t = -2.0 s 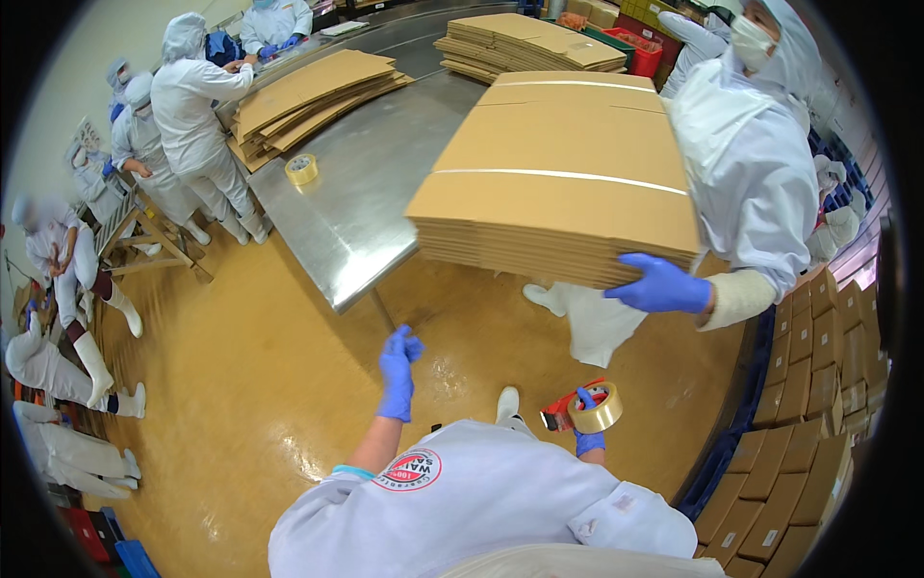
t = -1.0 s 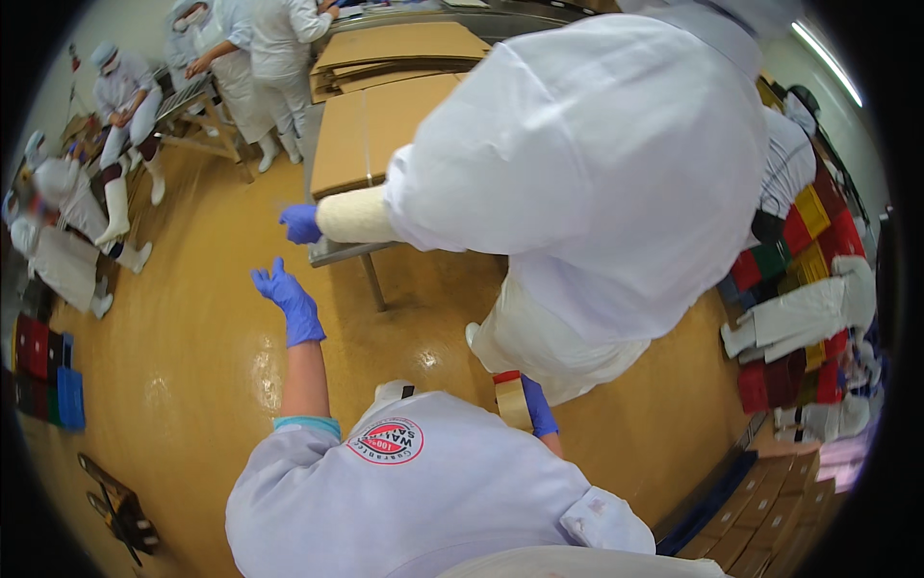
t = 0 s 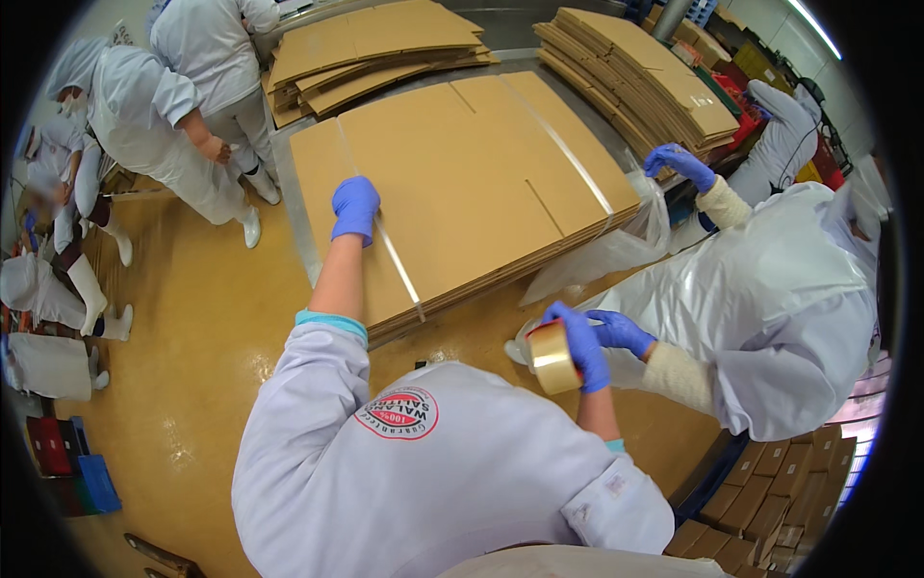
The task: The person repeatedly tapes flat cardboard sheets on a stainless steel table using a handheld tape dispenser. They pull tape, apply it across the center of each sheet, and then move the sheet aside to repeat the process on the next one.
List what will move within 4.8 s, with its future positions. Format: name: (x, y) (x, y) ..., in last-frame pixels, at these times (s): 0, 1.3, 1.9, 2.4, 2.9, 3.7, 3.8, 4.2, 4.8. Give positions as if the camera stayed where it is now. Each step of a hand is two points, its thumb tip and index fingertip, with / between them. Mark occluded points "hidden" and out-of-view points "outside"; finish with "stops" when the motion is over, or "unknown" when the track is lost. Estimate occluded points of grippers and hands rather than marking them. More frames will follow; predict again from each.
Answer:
red tape dispenser with clear tape roll: (553, 355) (376, 178) (655, 210) (654, 196) (585, 108) (558, 101) (577, 111) (610, 118) (573, 122)
white plastic strap: (375, 224) (422, 235) (408, 247) stops
white plastic strap: (563, 147) (563, 147) (563, 147) (548, 163) (543, 154) (546, 160) (570, 198) (589, 214) (568, 255)
left hand: (365, 191)/(360, 197) (399, 258)/(395, 266) (399, 172)/(390, 152) (541, 142)/(530, 141) (542, 145)/(544, 152) (545, 145)/(541, 152) (560, 152)/(552, 158) (573, 200)/(557, 208) (511, 234)/(496, 201)
right hand: (553, 314)/(546, 324) (382, 134)/(364, 148) (646, 190)/(650, 181) (641, 174)/(643, 174) (563, 110)/(568, 89) (545, 90)/(544, 87) (573, 88)/(566, 88) (616, 96)/(607, 100) (569, 105)/(560, 102)

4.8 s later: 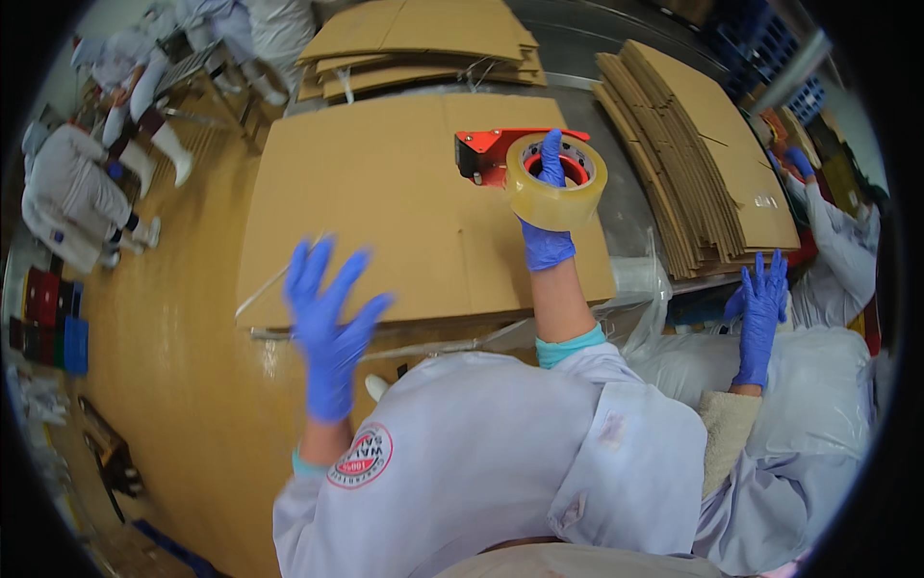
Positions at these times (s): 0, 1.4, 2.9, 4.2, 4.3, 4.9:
red tape dispenser with clear tape roll: (546, 173) (574, 85) (574, 278) (558, 300) (561, 313) (655, 315)
left hand: (376, 299)/(353, 259) (446, 306)/(406, 235) (495, 258)/(506, 283) (535, 148)/(524, 120) (535, 148)/(523, 120) (395, 326)/(381, 246)
right hand: (540, 148)/(540, 142) (600, 63)/(578, 55) (549, 249)/(563, 238) (557, 256)/(547, 260) (552, 272)/(548, 274) (633, 306)/(627, 282)

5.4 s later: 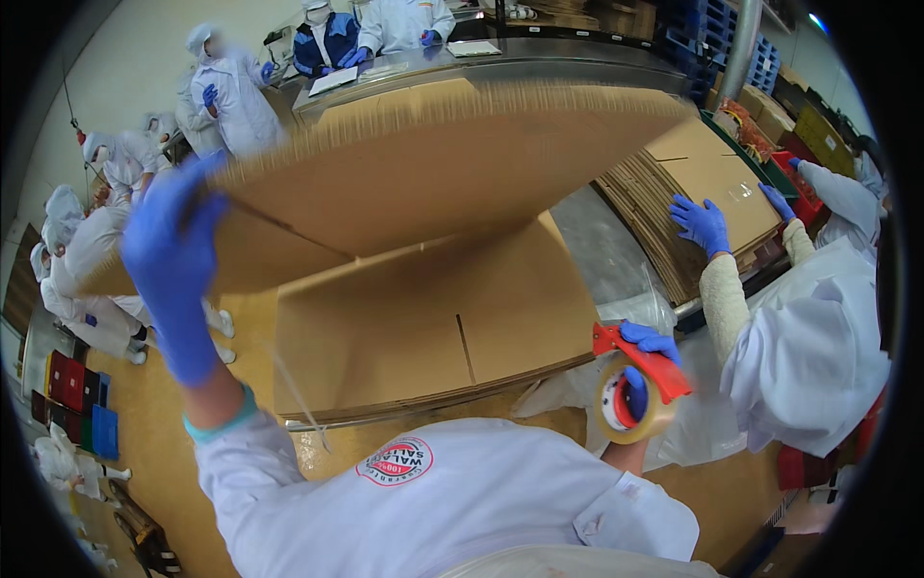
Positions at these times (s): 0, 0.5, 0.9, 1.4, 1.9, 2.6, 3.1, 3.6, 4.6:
red tape dispenser with clear tape roll: (638, 387) (521, 386) (331, 277) (357, 323) (352, 323) (554, 353) (669, 460) (669, 460) (505, 264)
flat brown cardboard sheet: (404, 181) (405, 254) (375, 285) (375, 285) (375, 285) (378, 275) (516, 114) (656, 146) (656, 146)
left hand: (224, 200)/(216, 161) (351, 302)/(311, 247) (376, 408)/(322, 364) (381, 410)/(327, 368) (375, 407)/(322, 365) (276, 345)/(298, 331) (519, 179)/(523, 165) (694, 275)/(692, 268) unknown
right hand: (630, 371)/(641, 348) (502, 359)/(508, 343) (312, 263)/(310, 248) (339, 294)/(340, 298) (342, 302)/(334, 313) (543, 315)/(526, 297) (673, 426)/(671, 408) (676, 447)/(677, 431) (498, 232)/(490, 241)

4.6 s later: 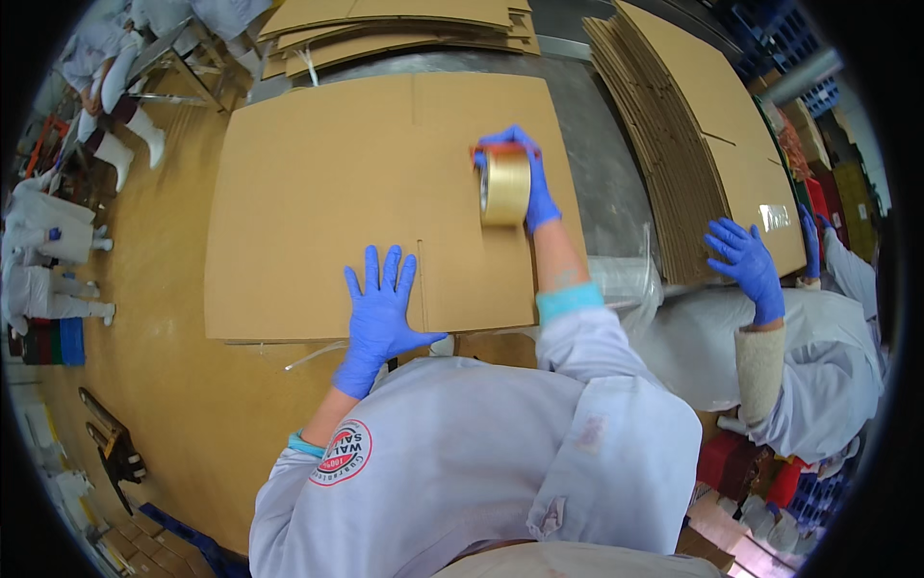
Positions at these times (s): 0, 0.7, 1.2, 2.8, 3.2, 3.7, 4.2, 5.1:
red tape dispenser with clear tape roll: (504, 185) (509, 144) (522, 286) (429, 251) (371, 171) (354, 259) (501, 374) (621, 458)
flat brown cardboard sheet: (390, 202) (390, 202) (390, 202) (390, 232) (383, 232) (383, 232) (429, 246) outside
right hand: (505, 144)/(493, 152) (509, 106)/(503, 108) (509, 247)/(515, 238) (403, 214)/(409, 191) (380, 128)/(367, 139) (341, 255)/(337, 253) (489, 343)/(471, 318) (625, 426)/(627, 401)

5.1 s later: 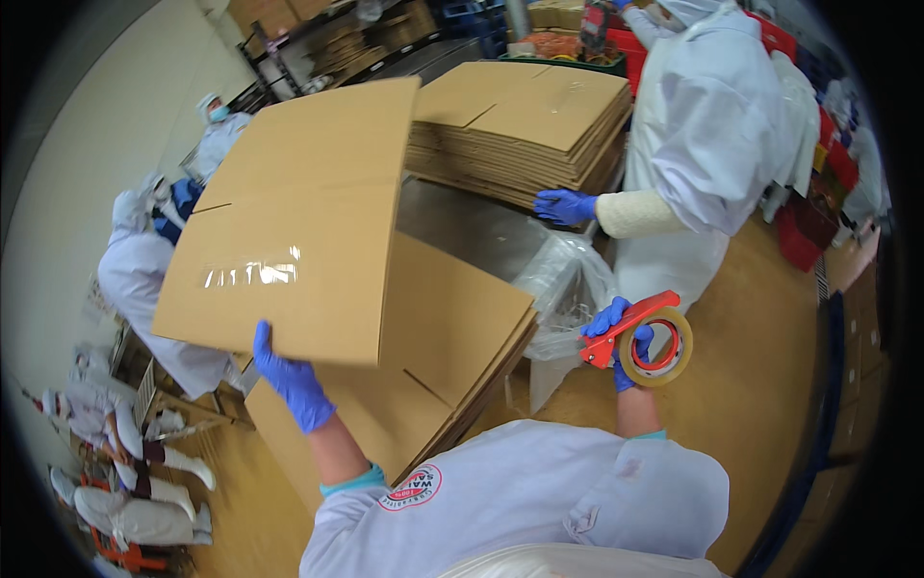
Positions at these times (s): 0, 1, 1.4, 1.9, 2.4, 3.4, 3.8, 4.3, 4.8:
red tape dispenser with clear tape roll: (648, 340) (517, 336) (398, 280) (451, 321) (452, 322) (582, 381) (405, 412) (313, 428) (386, 460)
flat brown cardboard sheet: (289, 224) (455, 123) stops
flat brown cardboard sheet: (411, 354) (411, 354) (411, 354) (411, 354) (411, 354) (330, 328) (334, 395) (316, 427) (316, 427)
left hand: (262, 325)/(272, 307) (440, 379)/(396, 347) (466, 425)/(404, 405) (462, 423)/(402, 403) (461, 425)/(402, 399) (266, 306)/(233, 261) (411, 479)/(352, 472) (436, 489)/(379, 487) (435, 488)/(379, 491)
right hand: (615, 323)/(602, 311) (490, 334)/(485, 319) (378, 276)/(372, 264) (423, 305)/(425, 308) (440, 311)/(437, 323) (567, 359)/(561, 344) (386, 417)/(368, 400) (289, 424)/(289, 425) (356, 460)/(357, 458)

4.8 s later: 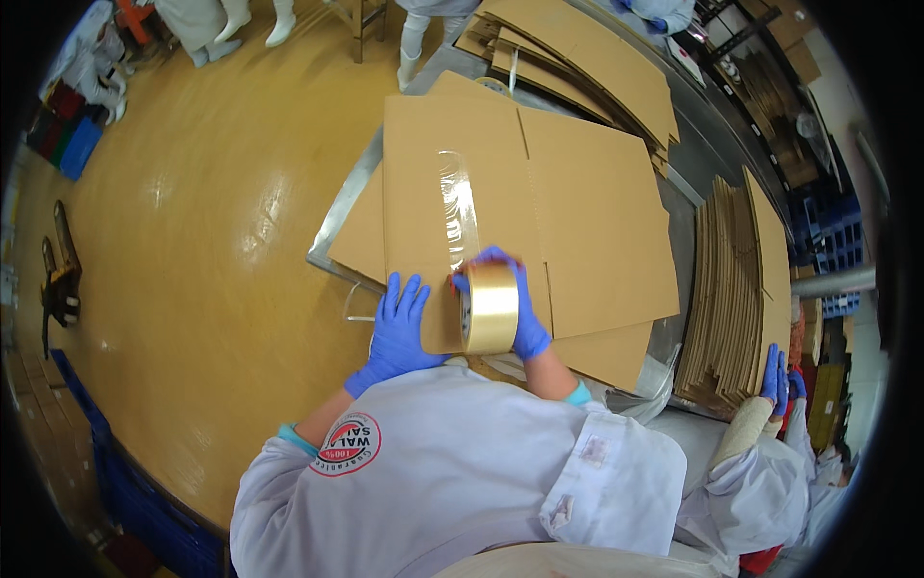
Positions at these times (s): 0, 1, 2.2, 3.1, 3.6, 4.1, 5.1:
red tape dispenser with clear tape roll: (489, 305) (625, 497) (650, 274) (626, 324) (659, 486) (625, 450) (509, 195)
flat brown cardboard sheet: (527, 231) (644, 164) (774, 303) stops
flat brown cardboard sheet: (361, 231) (361, 231) (361, 231) (361, 231) (643, 261) (592, 223) (555, 222)
left hand: (450, 348)/(423, 288) (562, 204)/(581, 181) (525, 357)/(540, 286) (523, 349)/(546, 288) (639, 264)/(670, 263) (583, 204)/(616, 138) (482, 336)/(444, 273)
right hand: (476, 268)/(472, 262) (637, 473)/(639, 462) (650, 251)/(660, 244) (634, 309)/(621, 305) (676, 474)/(682, 461) (634, 426)/(648, 421) (516, 165)/(509, 167)

